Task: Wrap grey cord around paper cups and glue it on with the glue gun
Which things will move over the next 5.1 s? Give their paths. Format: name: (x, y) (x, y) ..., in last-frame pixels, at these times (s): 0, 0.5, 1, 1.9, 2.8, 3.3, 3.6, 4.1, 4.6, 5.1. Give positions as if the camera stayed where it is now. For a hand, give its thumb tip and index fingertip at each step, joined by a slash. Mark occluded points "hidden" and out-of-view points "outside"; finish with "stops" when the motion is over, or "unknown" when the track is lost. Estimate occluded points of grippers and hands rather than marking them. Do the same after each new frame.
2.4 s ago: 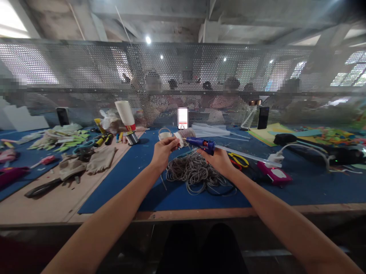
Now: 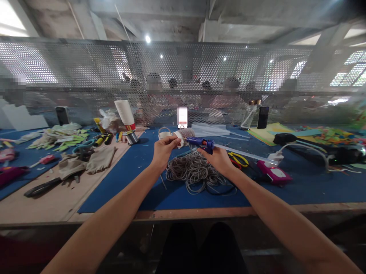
blue glue gun: (202, 144) (201, 144) (201, 144) (203, 143) (214, 133) (218, 136) (220, 141) (220, 144) (224, 147) (224, 147)
right hand: (199, 149)/(201, 148) (198, 150)/(200, 148) (198, 151)/(201, 149) (199, 148)/(201, 146) (211, 138)/(212, 142) (219, 140)/(220, 146) (220, 143)/(222, 150) (223, 144)/(226, 151) (204, 144)/(203, 144) (195, 157)/(193, 156)

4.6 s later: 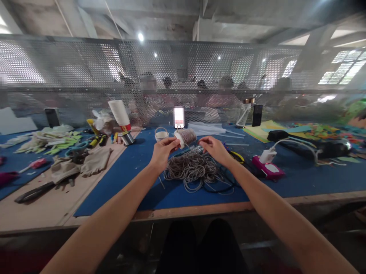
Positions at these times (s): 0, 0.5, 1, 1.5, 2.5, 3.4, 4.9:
cord-wrapped paper cup: (186, 137) (187, 138) (188, 137) (187, 138) (193, 144) (195, 147) (199, 149)
left hand: (182, 141)/(179, 141) (184, 142)/(181, 141) (183, 142)/(181, 141) (184, 143)/(183, 143) (192, 150)/(189, 149) (193, 152)/(191, 152) (193, 154)/(191, 153)
right hand: (201, 143)/(200, 143) (192, 156)/(190, 155) (190, 156)/(186, 155) (195, 150)/(194, 150) (198, 146)/(196, 147) (199, 144)/(198, 144) (203, 139)/(200, 139)

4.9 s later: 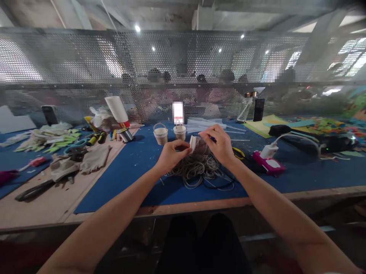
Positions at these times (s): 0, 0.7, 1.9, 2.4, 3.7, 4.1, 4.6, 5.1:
cord-wrapped paper cup: (198, 145) (194, 142) (184, 131) (183, 132) (184, 133) (184, 133) (184, 132) (181, 132)
blue glue gun: (222, 142) (222, 142) hidden (216, 140) (209, 118) (215, 119) (208, 126) (200, 136)
left hand: (192, 150)/(190, 149) (186, 141)/(186, 143) (179, 136)/(177, 137) stops
right hand: (203, 134)/(199, 135) (200, 134)/(198, 134) (200, 140)/(201, 142) (219, 136)/(222, 138) (211, 128)/(216, 125) (211, 128)/(213, 129) (205, 135)/(203, 133) (196, 141)/(196, 143)

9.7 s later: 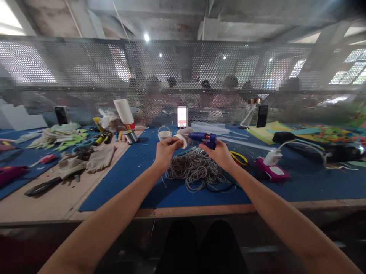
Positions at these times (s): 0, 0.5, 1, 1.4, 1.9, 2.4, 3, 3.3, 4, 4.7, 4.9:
cord-wrapped paper cup: (184, 137) (185, 137) (186, 138) (187, 139) (189, 139) (190, 138) stops
blue glue gun: (205, 139) (205, 134) (217, 126) (218, 137) (216, 144) (226, 145) stops
right hand: (200, 145)/(204, 148) (204, 140)/(206, 144) (219, 131)/(220, 137) (220, 139)/(222, 145) (220, 144)/(224, 146) (198, 146)/(199, 143) (196, 147)/(199, 147) (199, 144)/(201, 146) stops

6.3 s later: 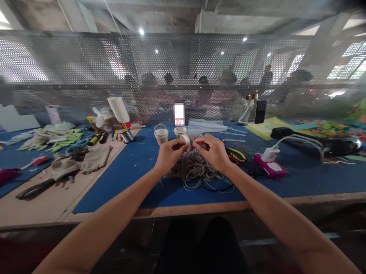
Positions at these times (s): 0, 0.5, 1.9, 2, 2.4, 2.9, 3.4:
cord-wrapped paper cup: (191, 142) (193, 143) (196, 147) (196, 147) (196, 148) (197, 149) (198, 145)
left hand: (189, 146)/(187, 147) (191, 148)/(189, 147) (193, 150)/(192, 151) (193, 150)/(192, 151) (193, 151)/(193, 151) (193, 152)/(193, 153) (192, 149)/(191, 149)
right hand: (195, 144)/(194, 145) (196, 143)/(195, 144) (197, 141)/(197, 143) (197, 141)/(197, 143) (197, 141)/(197, 143) (197, 140)/(198, 142) (204, 134)/(200, 134)

